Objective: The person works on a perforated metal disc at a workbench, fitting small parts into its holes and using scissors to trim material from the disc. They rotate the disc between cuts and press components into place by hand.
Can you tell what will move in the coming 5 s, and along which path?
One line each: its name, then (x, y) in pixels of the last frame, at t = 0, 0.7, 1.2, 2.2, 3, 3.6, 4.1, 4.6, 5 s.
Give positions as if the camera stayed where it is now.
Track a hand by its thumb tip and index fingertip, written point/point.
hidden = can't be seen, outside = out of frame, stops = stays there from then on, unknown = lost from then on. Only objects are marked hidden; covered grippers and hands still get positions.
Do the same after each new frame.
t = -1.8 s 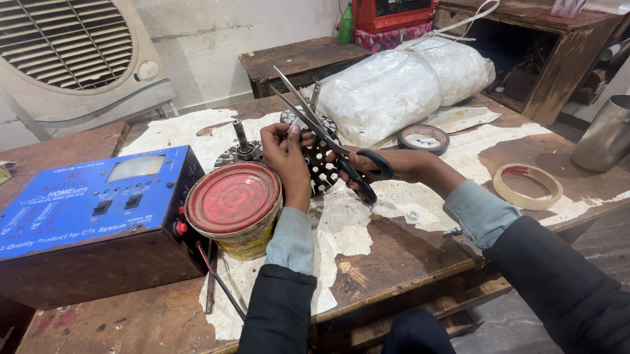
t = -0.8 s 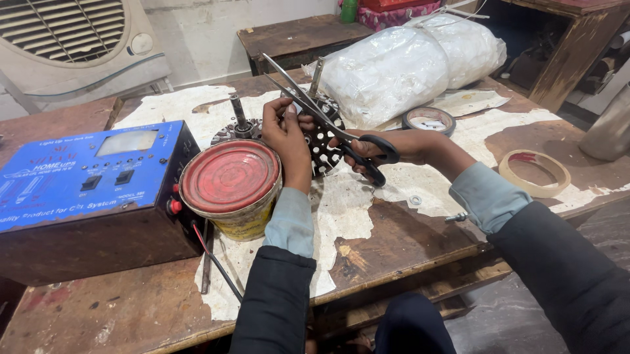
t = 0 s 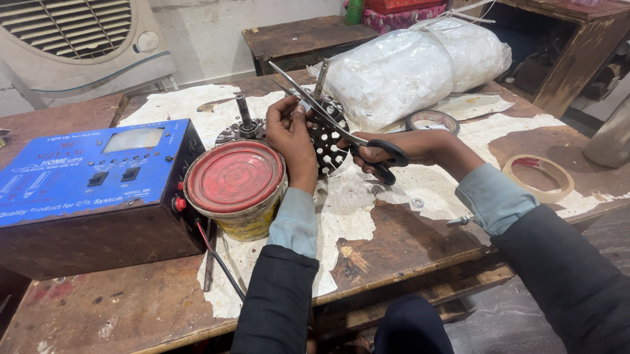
black-handled scissors: (345, 135) (348, 136) (346, 135) (346, 132) (345, 132) (346, 132) (341, 131) (357, 85) (386, 153)
left hand: (301, 107)/(295, 99) (301, 108)/(298, 102) (299, 110)/(299, 105) (304, 109)/(303, 106) (303, 109)/(302, 103) (305, 110)/(304, 104) (305, 110)/(304, 104) (306, 108)/(303, 105) (309, 108)/(308, 101)
right hand: (361, 154)/(337, 146) (359, 162)/(342, 145) (353, 163)/(340, 152) (359, 157)/(344, 144) (360, 163)/(347, 152) (361, 166)/(350, 150) (355, 164)/(346, 153) (350, 125)/(357, 101) (400, 171)/(402, 146)

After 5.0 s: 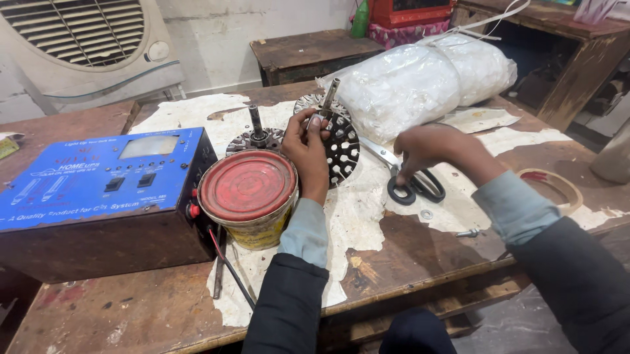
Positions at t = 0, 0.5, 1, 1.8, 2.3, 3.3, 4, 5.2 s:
black-handled scissors: (393, 164) (394, 187) stops
small white insulation piece: (318, 117) (328, 113) (329, 119) (328, 124) (332, 130) (338, 126) (344, 120) (335, 123)
left hand: (316, 118)/(315, 111) (326, 113)/(324, 114) (327, 120)/(321, 117) (324, 125)/(317, 114) (329, 131)/(333, 128) (338, 129)/(337, 134) (283, 133)/(282, 126) (309, 129)/(311, 119)
right hand: (405, 182)/(407, 157) (331, 124)/(326, 109) (342, 128)/(337, 119) (336, 126)/(332, 115) (340, 130)/(337, 131) (350, 142)/(340, 127) (344, 120)/(345, 115) (338, 121)/(340, 117)

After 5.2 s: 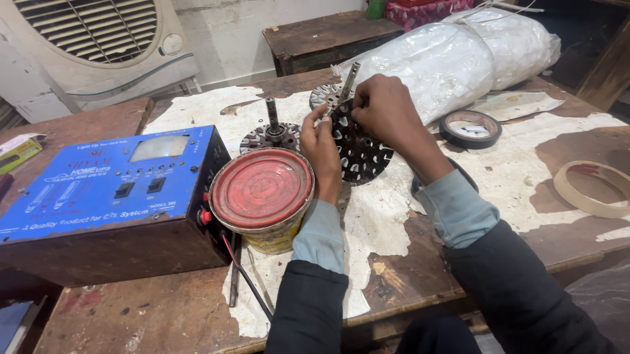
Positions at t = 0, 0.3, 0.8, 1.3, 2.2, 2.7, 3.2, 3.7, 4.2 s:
left hand: (325, 121)/(327, 110) (324, 119)/(331, 116) (323, 115)/(330, 120) (349, 120)/(327, 121) (344, 122)/(325, 121) (343, 119)/(327, 120) (327, 116)/(327, 118) (333, 116)/(330, 115) (337, 117)/(328, 118)

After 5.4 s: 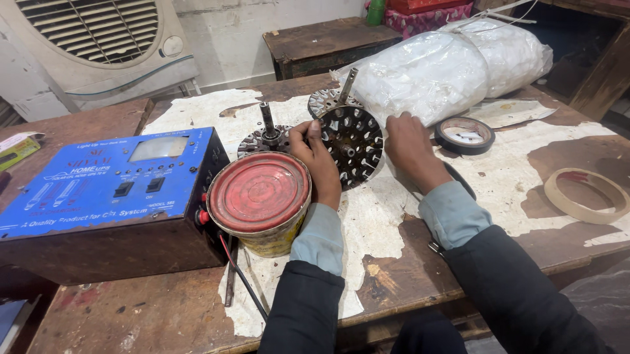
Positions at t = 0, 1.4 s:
black-handled scissors: (441, 170) (454, 141)
left hand: (315, 123)/(315, 126) (332, 116)/(327, 109)
right hand: (394, 135)/(392, 128) (367, 118)/(372, 122)

